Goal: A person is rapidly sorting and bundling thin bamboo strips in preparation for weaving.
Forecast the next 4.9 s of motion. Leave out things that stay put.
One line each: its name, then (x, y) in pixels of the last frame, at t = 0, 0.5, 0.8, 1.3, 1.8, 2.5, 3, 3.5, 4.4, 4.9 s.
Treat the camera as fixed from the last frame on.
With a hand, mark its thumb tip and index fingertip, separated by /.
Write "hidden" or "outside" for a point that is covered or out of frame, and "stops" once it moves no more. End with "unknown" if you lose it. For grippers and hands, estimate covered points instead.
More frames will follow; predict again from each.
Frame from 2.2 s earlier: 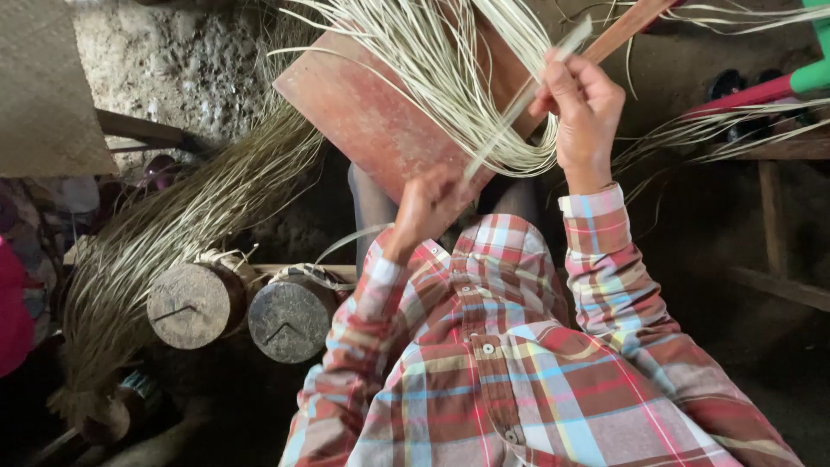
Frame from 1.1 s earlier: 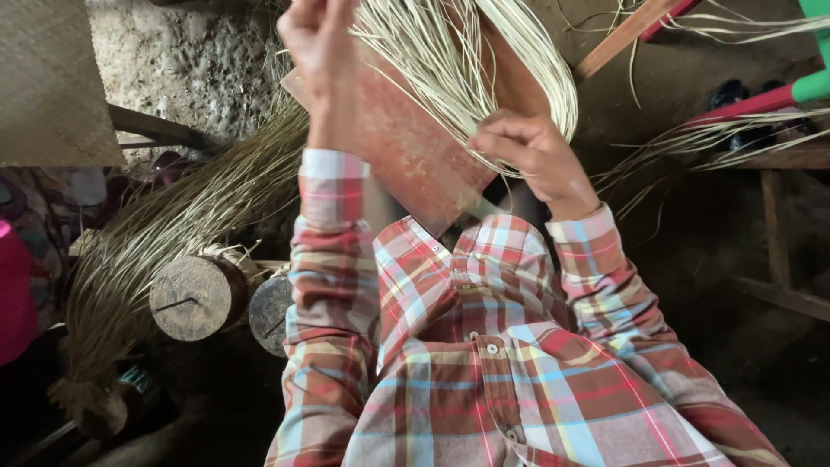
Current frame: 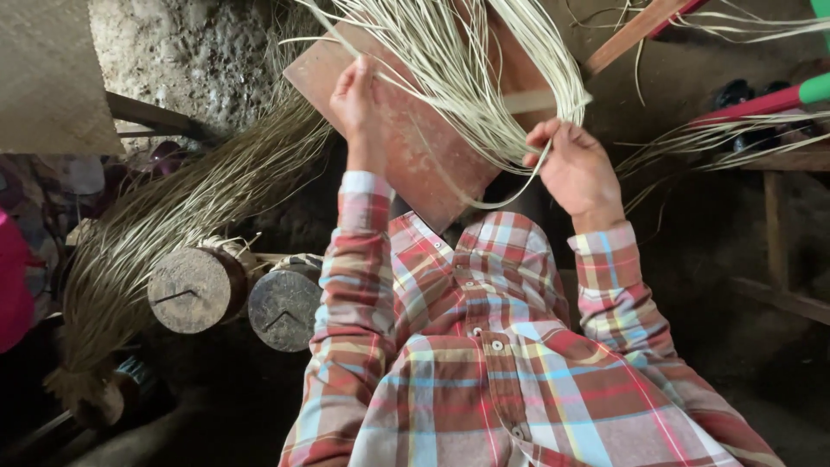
looped bundle of thin bamboo strips: (469, 71) (469, 71) (469, 71) (469, 71) (469, 71) (479, 66) (469, 70) (481, 92) (475, 123) (477, 120)
long split bamboo strip: (421, 130) (385, 114) (393, 119) (383, 131) (393, 117) (400, 117) (378, 119) stops
left hand: (364, 57)/(367, 58) (315, 65)/(315, 70) (325, 59)/(324, 65) (379, 134)/(386, 110) (467, 177)/(466, 148) (492, 173)/(483, 152) (507, 125)/(484, 135) (479, 112)/(494, 122) (484, 107)/(490, 109) (477, 109)/(490, 109)
right hand: (558, 131)/(548, 136) (545, 197)/(536, 201) (528, 214)/(527, 204) (530, 201)/(546, 198) (569, 176)/(578, 159) (544, 130)/(570, 112) (544, 137)/(571, 113) (514, 219)/(521, 185) (522, 238)/(525, 209) (520, 250)/(521, 220)

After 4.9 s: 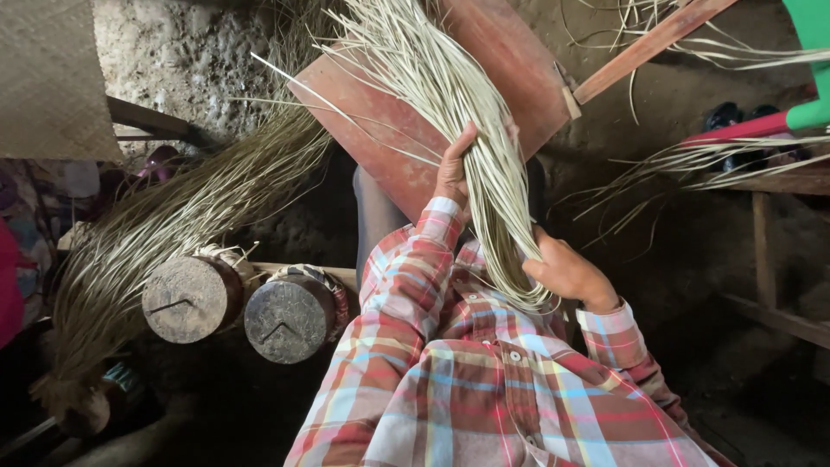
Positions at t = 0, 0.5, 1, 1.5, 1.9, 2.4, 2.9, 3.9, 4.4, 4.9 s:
looped bundle of thin bamboo strips: (486, 145) (489, 142) (483, 127) (506, 113) (439, 75) (392, 74) (399, 73) (380, 81) (364, 88) (253, 88)
flat bamboo binding strip: hidden hidden hidden hidden hidden hidden hidden (513, 185) (504, 192) (539, 137)
left hand: (480, 128)/(492, 128) (463, 125)/(504, 124) (489, 113)/(477, 92) (534, 91)/(514, 69) (418, 18)/(430, 21) (362, 18)/(360, 18) (371, 10)/(376, 9) (381, 18)/outside (365, 29)/outside (211, 12)/(228, 6)
right hand: (521, 267)/(522, 237) (520, 262)/(516, 238) (537, 244)/(527, 215) (491, 157)/(525, 87) (637, 75)/(662, 31) (551, 189)/(580, 141) (535, 199)/(524, 178) (539, 200)/(534, 208) (518, 199)/(507, 206) (722, 183)/(716, 184)

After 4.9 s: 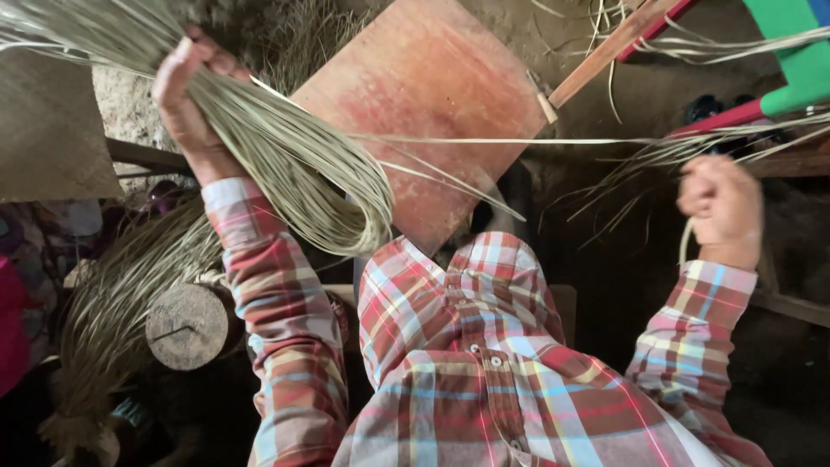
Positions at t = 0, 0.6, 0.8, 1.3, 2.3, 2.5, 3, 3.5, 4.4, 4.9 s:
looped bundle of thin bamboo strips: (240, 114) (341, 139) (455, 159) (445, 156) (451, 173) (455, 162) (420, 180) (424, 177) (437, 155) (441, 157)
flat bamboo binding strip: (519, 140) (529, 92) (508, 140) (497, 152) (432, 158) (421, 148) (422, 157) (428, 154) (441, 132) (448, 132)
left hand: (193, 47)/(210, 41) (381, 126)/(380, 100) (503, 164)/(501, 129) (464, 167)/(446, 152) (455, 179)/(447, 170) (458, 179)/(445, 172) (462, 164)/(444, 158) (447, 169)/(431, 147) (434, 145)/(451, 131) (434, 154)/(443, 132)
right hand: (697, 170)/(692, 171) (627, 145)/(617, 136) (568, 158)/(560, 147) (561, 159)/(555, 167) (398, 169)/(410, 171) (368, 138)/(369, 137) (463, 160)/(459, 153) (464, 165)/(446, 160) (438, 148)/(440, 144) (449, 134)/(446, 134)

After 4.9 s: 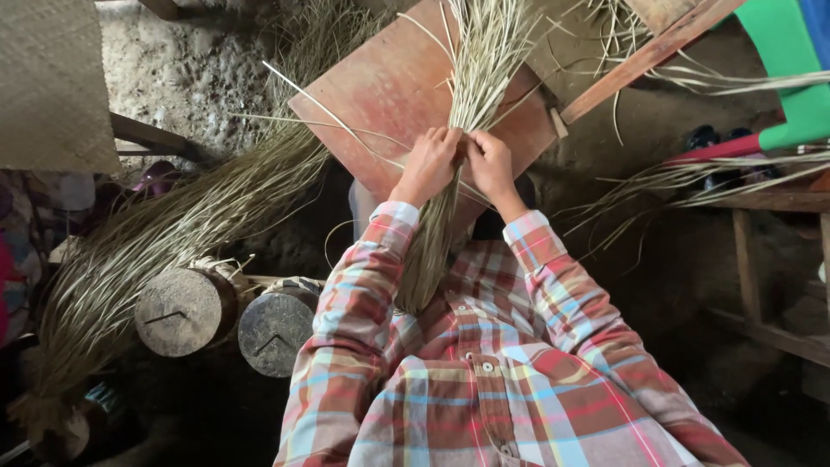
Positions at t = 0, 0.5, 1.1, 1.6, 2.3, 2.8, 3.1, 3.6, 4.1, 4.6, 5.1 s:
flat bamboo binding strip: (463, 137) (461, 143) (459, 140) (464, 151) (457, 143) (460, 145) (465, 155) (461, 148) (476, 127) (471, 138) (466, 135)
left hand: (447, 158)/(458, 137) (451, 149)/(455, 141) (455, 141)/(455, 142) (457, 145)/(458, 148) (446, 131)/(441, 132) (453, 119)/(441, 122) (472, 142)/(466, 146) (457, 138)/(453, 139) (482, 146)/(481, 148) (465, 142)/(464, 138) (464, 145)/(471, 138)
right hand: (464, 139)/(460, 140) (458, 152)/(451, 143) (454, 156)/(454, 143) (476, 162)/(470, 149) (487, 161)/(485, 158) (488, 171)/(488, 173) (483, 175)/(484, 177) (489, 178)/(486, 172) (477, 118)/(486, 118) (477, 149)/(476, 143) (472, 125)/(472, 136)

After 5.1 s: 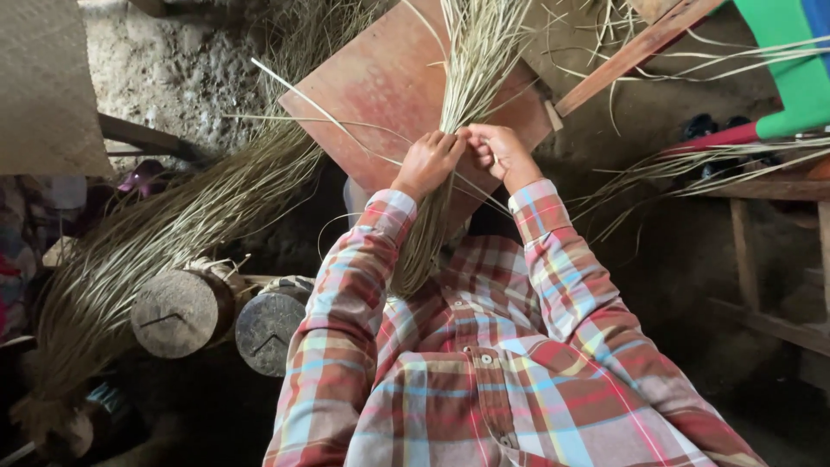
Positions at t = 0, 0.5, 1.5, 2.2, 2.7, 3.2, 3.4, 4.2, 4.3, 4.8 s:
looped bundle of thin bamboo strips: (446, 156) (442, 160) (445, 156) (443, 167) (433, 167) (442, 114) (432, 72) (383, 65) (384, 69) (390, 67)
flat bamboo binding strip: (458, 135) (452, 145) (449, 141) (447, 149) (436, 141) (461, 83) (453, 40) (414, 36) (417, 39) (421, 36)
left hand: (456, 145)/(463, 137) (450, 137)/(447, 140) (440, 127)/(445, 123) (449, 208)/(424, 178) (421, 215)/(412, 172) (377, 200)/(350, 138) (358, 149)/(351, 118) (343, 93)/(305, 63) (330, 90)/(294, 66) (324, 123)/(300, 112)
right hand: (464, 124)/(463, 135) (458, 153)/(459, 144) (454, 163)/(461, 160) (437, 146)/(457, 152) (434, 141)/(434, 147) (461, 80)/(475, 86) (462, 53)/(445, 47) (468, 165)/(474, 144) (476, 171)/(481, 150) (499, 217)/(498, 198)

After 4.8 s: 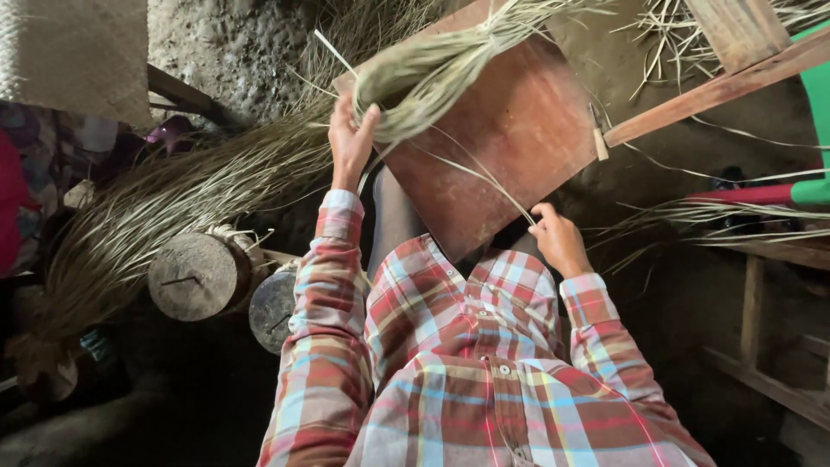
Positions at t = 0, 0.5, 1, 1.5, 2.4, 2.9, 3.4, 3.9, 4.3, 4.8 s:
looped bundle of thin bamboo strips: (454, 62) (465, 67) (465, 67) (465, 67) (465, 67) (465, 67) (465, 67) (465, 67) (484, 74) (359, 54)
long split bamboo strip: (434, 145) (458, 161) (455, 155) (481, 223) (423, 254) (436, 255) (447, 257) stops
flat bamboo binding strip: (493, 38) (501, 39) (501, 39) (501, 39) (501, 39) (501, 39) (501, 39) (501, 39) (513, 41) hidden
left hand: (380, 107)/(357, 92) (451, 172)/(443, 162) (561, 232)/(559, 235) (459, 229)/(459, 200) (323, 130)/(321, 122) (440, 149)/(417, 98) (379, 147)/(384, 147) (373, 108)/(355, 104) (419, 123)/(410, 130) outside
right hand: (530, 230)/(533, 211) (537, 235)/(539, 236) (563, 261)/(562, 254) (643, 287)/(639, 285) (548, 270)/(547, 262) (556, 264)/(552, 252) (548, 220)/(554, 205) (464, 185)/(461, 173) (481, 195)/(477, 185) (505, 192)/(499, 186)

